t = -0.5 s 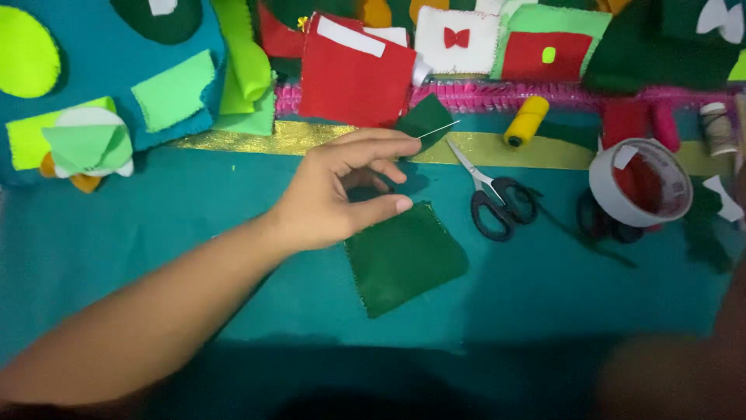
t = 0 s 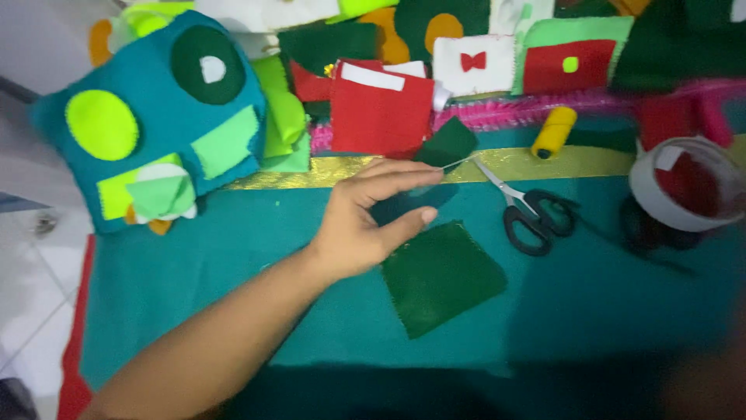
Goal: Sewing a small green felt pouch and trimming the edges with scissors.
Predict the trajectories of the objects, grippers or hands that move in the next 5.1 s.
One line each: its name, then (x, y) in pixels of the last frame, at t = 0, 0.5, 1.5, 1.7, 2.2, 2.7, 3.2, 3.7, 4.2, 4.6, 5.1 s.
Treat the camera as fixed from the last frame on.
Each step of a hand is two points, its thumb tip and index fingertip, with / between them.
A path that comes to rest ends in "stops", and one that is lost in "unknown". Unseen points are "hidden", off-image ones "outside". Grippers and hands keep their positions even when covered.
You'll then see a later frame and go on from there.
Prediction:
sewing needle: (458, 162) (446, 163) (424, 188) (429, 185) (442, 179) (441, 179) (442, 179) (446, 183) (443, 192) (441, 195) (439, 199)
left hand: (433, 210)/(441, 176) (421, 204)/(427, 177) (429, 219)/(420, 149) (426, 217)/(417, 144) (399, 168)/(387, 136) (435, 216)/(435, 215) (432, 215)/(434, 215) (433, 217)/(435, 217) (430, 218)/(434, 217) stops

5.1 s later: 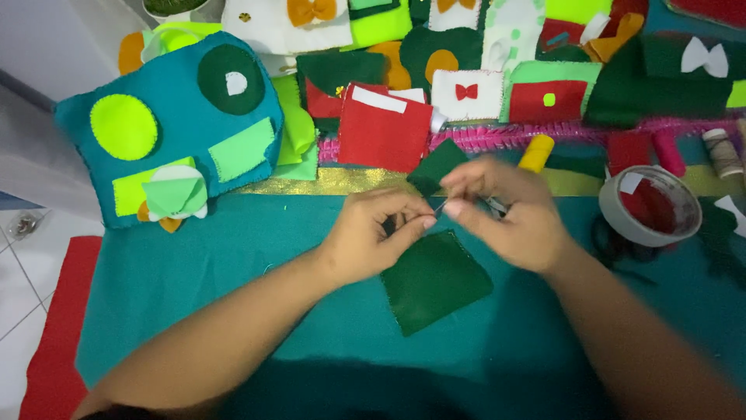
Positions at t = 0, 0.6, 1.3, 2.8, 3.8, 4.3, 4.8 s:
green felt pouch: (435, 282) (435, 282) (448, 297) (417, 220) (408, 232) (402, 214) (396, 204)
sewing needle: (441, 207) hidden hidden hidden hidden hidden (422, 212)
left hand: (431, 218)/(434, 217) (430, 220)/(422, 203) (442, 303)/(461, 242) (415, 233)/(435, 170) (415, 252)/(441, 204) (418, 225)/(418, 169) (414, 224)/(405, 154)
right hand: (449, 203)/(445, 188) (461, 178)/(462, 178) (487, 169)/(491, 163) (449, 231)/(443, 231) (443, 257)/(438, 259) (449, 233)/(439, 231) (455, 203)/(430, 203)

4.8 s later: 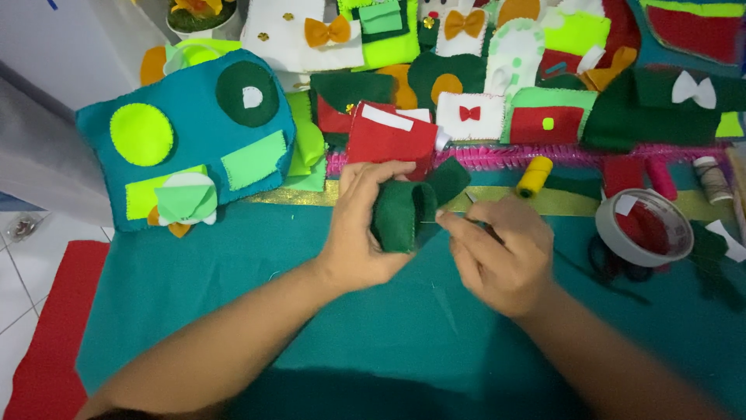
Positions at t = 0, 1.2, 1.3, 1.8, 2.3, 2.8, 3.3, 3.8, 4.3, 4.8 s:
green felt pouch: (403, 215) (421, 213) (419, 212) (416, 195) (425, 193) (428, 208) (436, 202) (427, 201) (432, 218) (419, 234)
left hand: (419, 235)/(414, 168) (412, 227)/(423, 179) (412, 226)/(426, 180) (387, 203)/(415, 161) (393, 222)/(413, 154) (401, 221)/(426, 163) (392, 207)/(390, 137) (391, 205)/(406, 144) (413, 257)/(437, 152) (423, 272)/(437, 193)
right hand: (460, 215)/(437, 215) (461, 236)/(436, 240) (474, 220)/(457, 220) (474, 193)/(460, 193) (470, 208)/(473, 184) (454, 220)/(436, 212) (459, 235)/(451, 245) (440, 246)/(454, 262) (458, 237)/(461, 255) (459, 244)/(441, 235)

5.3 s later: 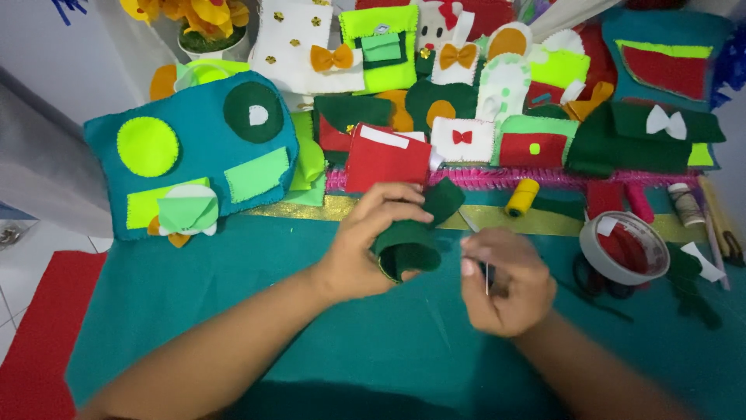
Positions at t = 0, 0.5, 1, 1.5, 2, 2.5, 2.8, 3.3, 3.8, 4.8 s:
green felt pouch: (407, 249) (407, 249) (411, 248) (397, 242) (424, 263) stops
sewing needle: (486, 278) hidden hidden hidden hidden (420, 278) hidden hidden hidden hidden
left hand: (428, 266)/(430, 215) (421, 246)/(423, 211) (420, 257)/(428, 211) (428, 249)/(402, 204) (446, 304)/(438, 225) (426, 240)/(430, 260) (424, 233)/(423, 251) (415, 225)/(427, 222) (423, 237)/(430, 227) (423, 236)/(428, 234)
right hand: (466, 266)/(466, 253) (432, 277)/(409, 270) (430, 270)/(416, 271) (481, 219)/(477, 208) (448, 230)/(448, 225) (426, 252)/(420, 259) (428, 248)/(422, 253) (557, 198)/(560, 190) (571, 178)/(580, 174) (598, 154)/(589, 159)

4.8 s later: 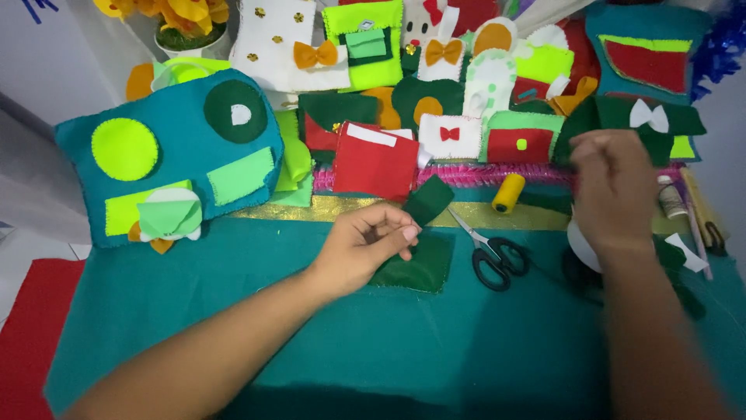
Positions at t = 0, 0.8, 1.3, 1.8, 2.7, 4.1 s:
pink thread spool: (628, 197) (628, 197) (628, 197) (628, 197) (510, 205) (433, 231)
left hand: (413, 235)/(418, 233) (412, 236)/(419, 234) (414, 236)/(418, 235) (411, 234)/(416, 234) (411, 235)/(421, 235) (427, 247)/(430, 247)
right hand: (585, 149)/(576, 154) (532, 192)/(538, 184) (524, 189)/(523, 181) (676, 158)/(688, 157) (509, 221)/(514, 179) (434, 242)/(439, 220)

